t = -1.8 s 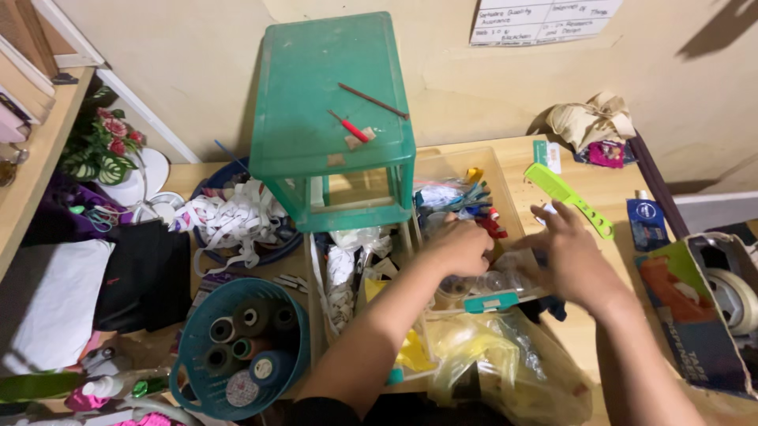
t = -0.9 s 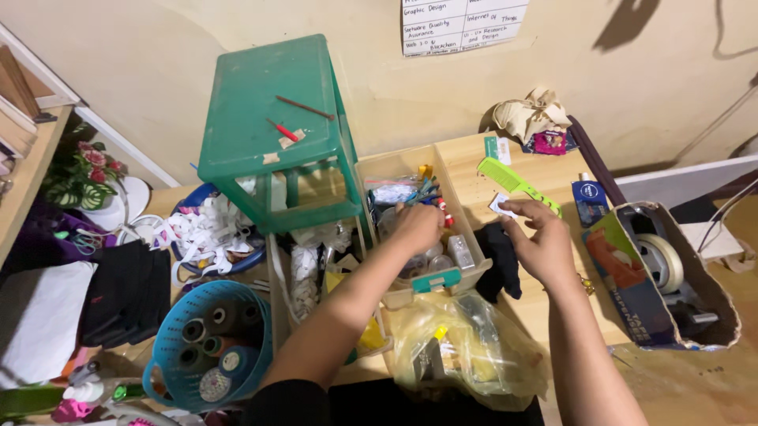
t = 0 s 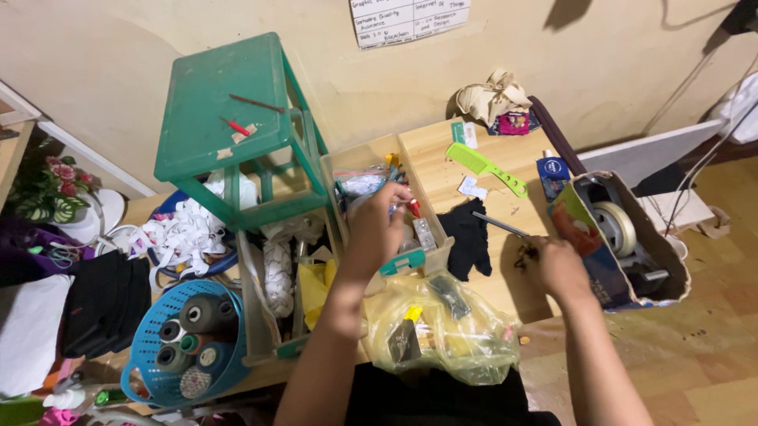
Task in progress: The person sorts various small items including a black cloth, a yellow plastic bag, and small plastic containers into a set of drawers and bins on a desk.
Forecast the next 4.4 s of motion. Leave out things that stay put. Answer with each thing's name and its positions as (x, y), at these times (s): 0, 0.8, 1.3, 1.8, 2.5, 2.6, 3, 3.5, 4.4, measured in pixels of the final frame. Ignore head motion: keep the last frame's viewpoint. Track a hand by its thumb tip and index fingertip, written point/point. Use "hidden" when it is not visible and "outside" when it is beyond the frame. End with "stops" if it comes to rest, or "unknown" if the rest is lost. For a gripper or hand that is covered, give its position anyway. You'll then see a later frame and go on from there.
yellow plastic bag: (315, 290) (315, 290) (315, 290) (315, 290) (315, 290) (315, 290) (315, 290) (315, 290) (358, 258)
black and gold beaded band: (525, 252) (523, 251) (499, 262) (462, 228) (161, 368) (157, 375) (153, 375) (141, 392) outside
left hand: (402, 210)/(406, 198) (424, 286)/(426, 277) (510, 275)/(497, 251) (459, 234)/(448, 203) (178, 355)/(171, 345) (168, 373)/(153, 363) (171, 378)/(154, 366) (116, 407)/(107, 385) (344, 290)/(333, 273)
right hand: (540, 257)/(531, 237) (524, 235)/(520, 221) (499, 262)/(491, 251) (478, 214)/(475, 202) (265, 302)/(252, 281) (240, 308)/(230, 288) (218, 330)/(212, 314) (286, 253)/(282, 245) (358, 216)/(360, 237)

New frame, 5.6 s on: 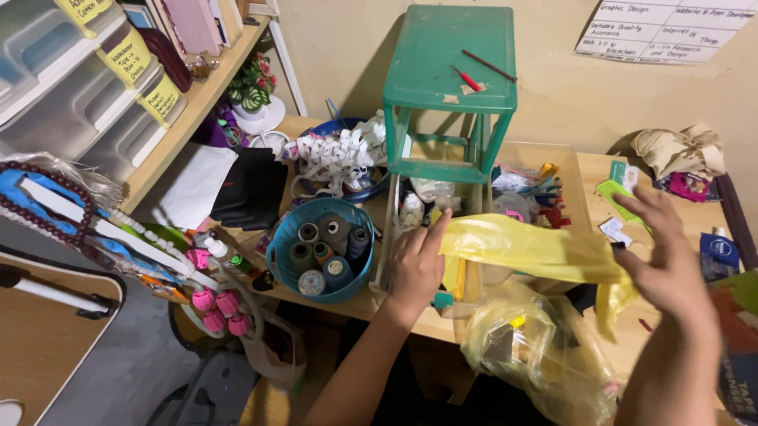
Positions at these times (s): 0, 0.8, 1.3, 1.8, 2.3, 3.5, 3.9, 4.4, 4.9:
yellow plastic bag: (533, 248) (542, 264) (546, 249) (481, 301) (547, 232) (636, 296) (522, 281) (481, 280) (486, 226)
left hand: (433, 247)/(447, 211) (475, 264)/(469, 246) (481, 289)/(468, 288) (479, 310)/(470, 305) (534, 267)/(529, 253) (496, 278)/(490, 282) (384, 213)/(391, 208) (412, 203)/(413, 206) (341, 172)/(335, 177)
right hand: (613, 254)/(615, 200) (481, 257)/(481, 250) (525, 272)/(514, 261) (570, 184)/(577, 180) (607, 172)/(583, 171) outside (608, 267)/(633, 233) (506, 292)/(502, 283) (596, 256)/(602, 254)

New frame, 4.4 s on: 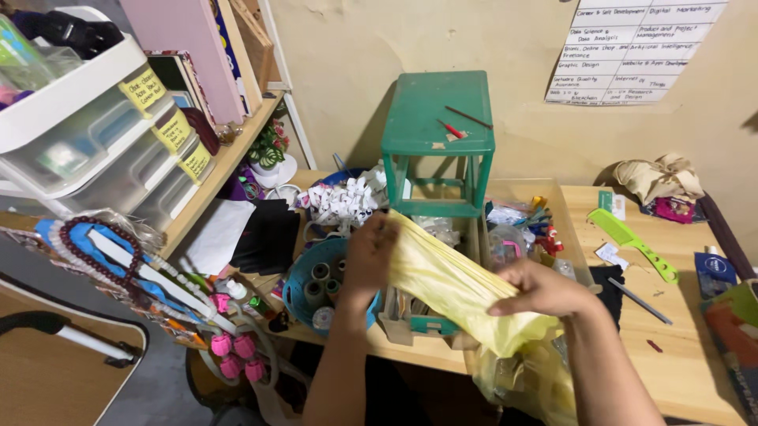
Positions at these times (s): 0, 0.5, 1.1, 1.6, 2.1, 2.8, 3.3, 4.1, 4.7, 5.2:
yellow plastic bag: (456, 284) (461, 248) (422, 272) (420, 277) (434, 281) (410, 278) (410, 281) (454, 268) (449, 262) (468, 271)
left hand: (400, 230)/(402, 232) (339, 210)/(335, 215) (518, 281)/(516, 281) (470, 245)/(466, 245) (470, 264)/(459, 258) (473, 295)/(464, 294) (469, 291)/(467, 291) (414, 261)/(416, 255) (482, 281)/(464, 236) (454, 284)/(455, 257)
right hand: (493, 306)/(489, 298) (576, 270)/(581, 267) (529, 272)/(528, 290) (507, 311)/(499, 283) (496, 290)/(499, 294) (483, 284)/(487, 280) (489, 293)/(487, 288) (548, 257)/(545, 247) (521, 271)/(507, 262) (520, 260)/(517, 246)

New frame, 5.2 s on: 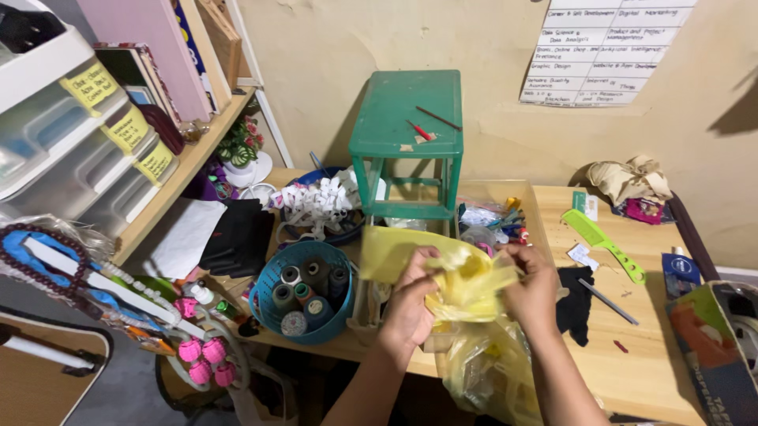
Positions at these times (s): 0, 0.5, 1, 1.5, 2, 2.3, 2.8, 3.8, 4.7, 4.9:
yellow plastic bag: (450, 275) (441, 274) (456, 264) (421, 272) (465, 267) (436, 269) (442, 255) (404, 277) (430, 267) (423, 266)
left hand: (435, 288)/(436, 261) (392, 256)/(401, 253) (429, 301)/(418, 274) (365, 248)/(390, 241) (411, 287)/(414, 269) (382, 259)/(385, 265) (425, 265)/(413, 228) (378, 289)/(369, 253) (441, 250)/(437, 231) (450, 247)/(440, 226)
right hand: (503, 263)/(500, 248) (492, 267)/(488, 259) (498, 238)/(496, 236) (479, 276)/(473, 259) (529, 223)/(524, 224) (490, 241)/(486, 241) (474, 253)/(471, 250) (455, 276)/(451, 248) (618, 299)/(630, 291) (620, 301)/(626, 298)

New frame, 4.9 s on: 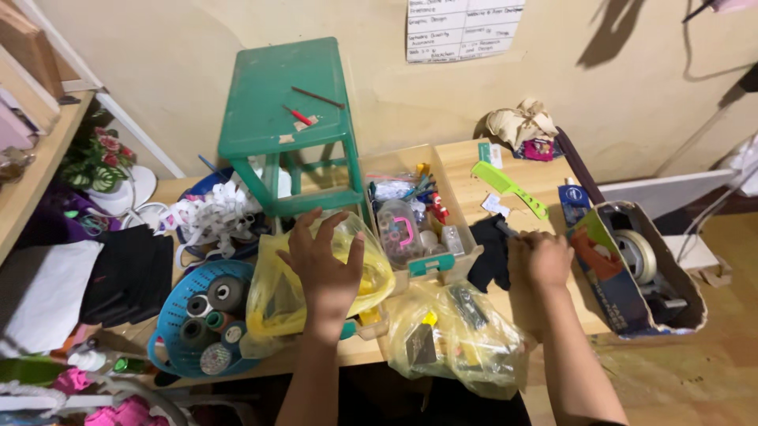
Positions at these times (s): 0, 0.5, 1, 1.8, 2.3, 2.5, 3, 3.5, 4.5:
yellow plastic bag: (320, 282) (320, 282) (300, 289) (337, 277) (337, 277) (337, 277) (337, 277) (337, 277) (336, 269)
long gray metal rod: (514, 233) (395, 217) (325, 275) stops
blue basket of thread spools: (207, 322) (207, 322) (207, 322) (224, 340) (211, 353) (216, 352) (215, 352) (242, 309) (207, 329)
bunch of small metal pieces: hidden hidden hidden (284, 258) (284, 258) (279, 256) (264, 247) (239, 232) (330, 290)
left hand: (360, 238)/(344, 219) (292, 263)/(278, 264) (290, 303)/(253, 266) (163, 352)/(160, 324) (154, 354)/(152, 323) (156, 351)/(156, 319) (152, 349)/(155, 317) (188, 313)/(182, 283) (273, 311)/(255, 261)
right hand: (524, 240)/(528, 236) (417, 229)/(411, 223) (326, 267)/(326, 256) (215, 246)/(213, 246) (298, 248)/(297, 248) (296, 259)/(295, 260) (285, 263)/(273, 265) (202, 225)/(222, 214) (330, 271)/(328, 255)

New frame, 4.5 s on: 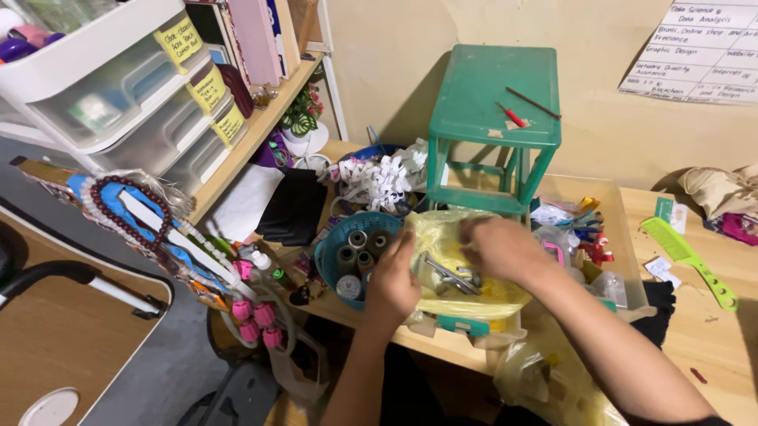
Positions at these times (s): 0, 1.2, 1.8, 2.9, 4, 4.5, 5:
yellow plastic bag: (464, 266) (517, 209) (524, 182) (521, 253) (485, 266) (509, 265) (503, 266)
left hand: (407, 277)/(409, 229) (468, 256)/(433, 196) (457, 253)/(451, 250) (494, 208)/(504, 233) (476, 247)/(481, 242) (507, 272)/(514, 269) (492, 266)/(498, 261)
right hand: (465, 265)/(467, 250) (534, 192)/(521, 184) (605, 161)/(589, 150) (588, 217)/(589, 205) (529, 300)/(509, 278) (522, 243)/(524, 234) (516, 267)/(522, 231)

